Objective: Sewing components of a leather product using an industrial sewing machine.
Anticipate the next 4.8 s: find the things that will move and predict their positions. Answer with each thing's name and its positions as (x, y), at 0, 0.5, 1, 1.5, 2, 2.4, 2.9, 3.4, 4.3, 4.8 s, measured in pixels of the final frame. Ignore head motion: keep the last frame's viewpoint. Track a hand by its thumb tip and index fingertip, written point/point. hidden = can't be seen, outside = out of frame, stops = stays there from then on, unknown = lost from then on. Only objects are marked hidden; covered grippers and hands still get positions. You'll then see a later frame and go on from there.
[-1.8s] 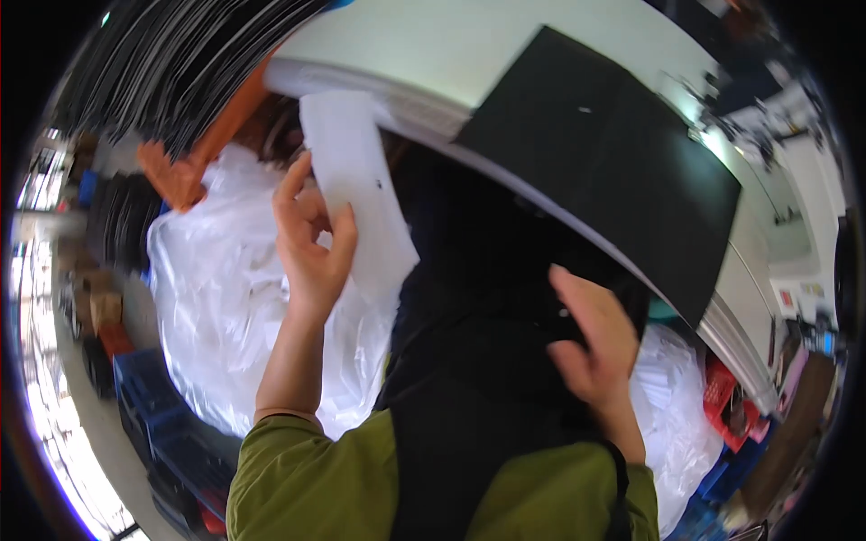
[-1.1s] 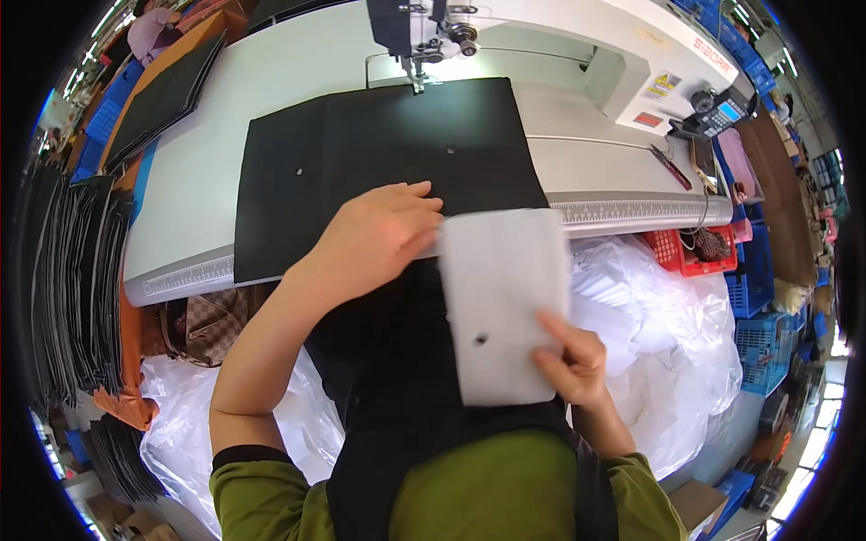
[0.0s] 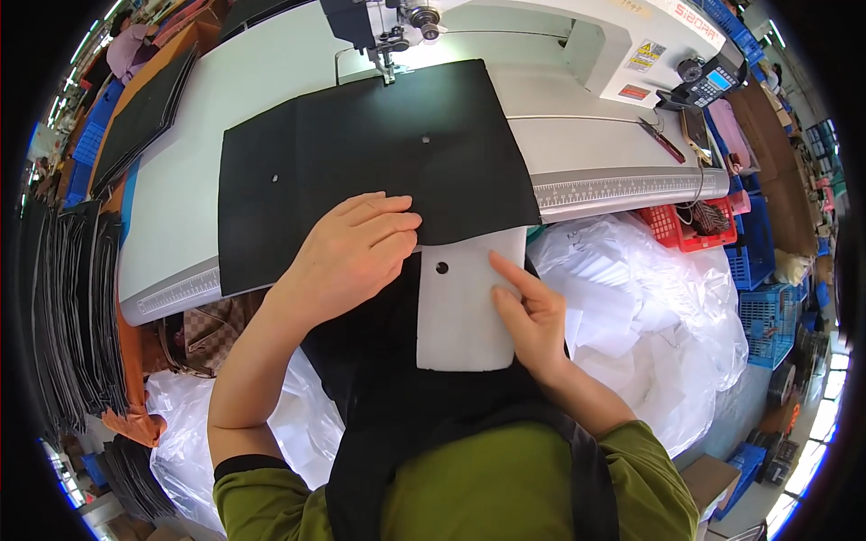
white padding sheet with hole: (470, 287) (464, 287) (481, 262) (479, 265) (467, 258) (441, 248) hidden hidden hidden hidden
left hand: (397, 247)/(408, 237) (401, 244)/(405, 238) (404, 243)/(403, 241) (407, 244)/(408, 243) (403, 244)/(412, 239) (408, 243)/(411, 238) (403, 240)/(410, 238) (405, 238)/(414, 232) (402, 172)/(407, 139) (405, 149)/(399, 117)
right hand: (490, 308)/(482, 270) (496, 287)/(484, 271) (501, 275)/(489, 260) (501, 266)/(488, 250) (486, 274)/(472, 264) (472, 236)/(472, 236) (482, 229)/(491, 241) (503, 221)/(510, 229) (456, 221)/(434, 203) (455, 223)/(430, 207)

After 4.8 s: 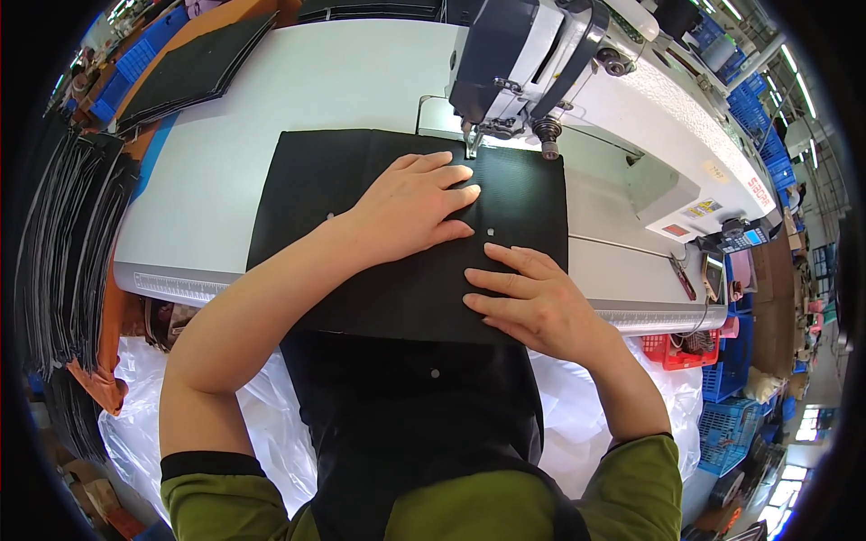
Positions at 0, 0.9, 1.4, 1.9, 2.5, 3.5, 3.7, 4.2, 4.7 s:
black leather panel: (410, 227) (413, 216) (417, 181) (420, 153) (425, 128) (429, 92) (429, 93) (383, 107) (361, 275)
left hand: (462, 226)/(466, 191) (432, 294)/(448, 260) (438, 259)/(451, 227) (445, 221)/(451, 196) (449, 179)/(452, 160) (448, 133)/(449, 125) (449, 136)/(452, 129) (441, 127)/(434, 113) (416, 243)/(401, 238)
right hand: (490, 318)/(473, 298) (487, 324)/(468, 306) (486, 292)/(468, 270) (483, 257)/(466, 236) (479, 248)/(463, 222) (500, 223)/(491, 195) (518, 201)/(514, 172) (507, 206)/(504, 177) (482, 249)/(478, 214)

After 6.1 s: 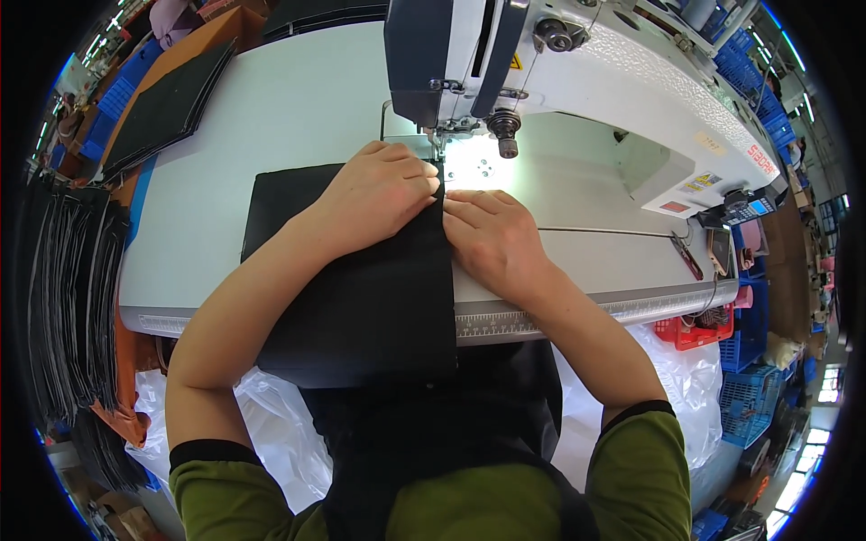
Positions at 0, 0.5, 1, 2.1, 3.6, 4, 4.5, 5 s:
black leather panel: (352, 275) (351, 270) (352, 261) (343, 228) (347, 130) (348, 109) (348, 84) (347, 77)
left hand: (419, 197)/(427, 185) (418, 188)/(423, 179) (417, 223)/(427, 210) (419, 238)/(430, 212) (414, 232)/(430, 199) (412, 194)/(424, 168) (414, 157)/(417, 140) (418, 149)/(415, 135)
right hand: (445, 229)/(450, 225) (449, 224)/(443, 210) (461, 277)/(448, 252) (463, 311)/(438, 290) (457, 297)/(439, 268) (457, 298)/(438, 266) (455, 297)/(438, 268) (460, 301)/(445, 269)

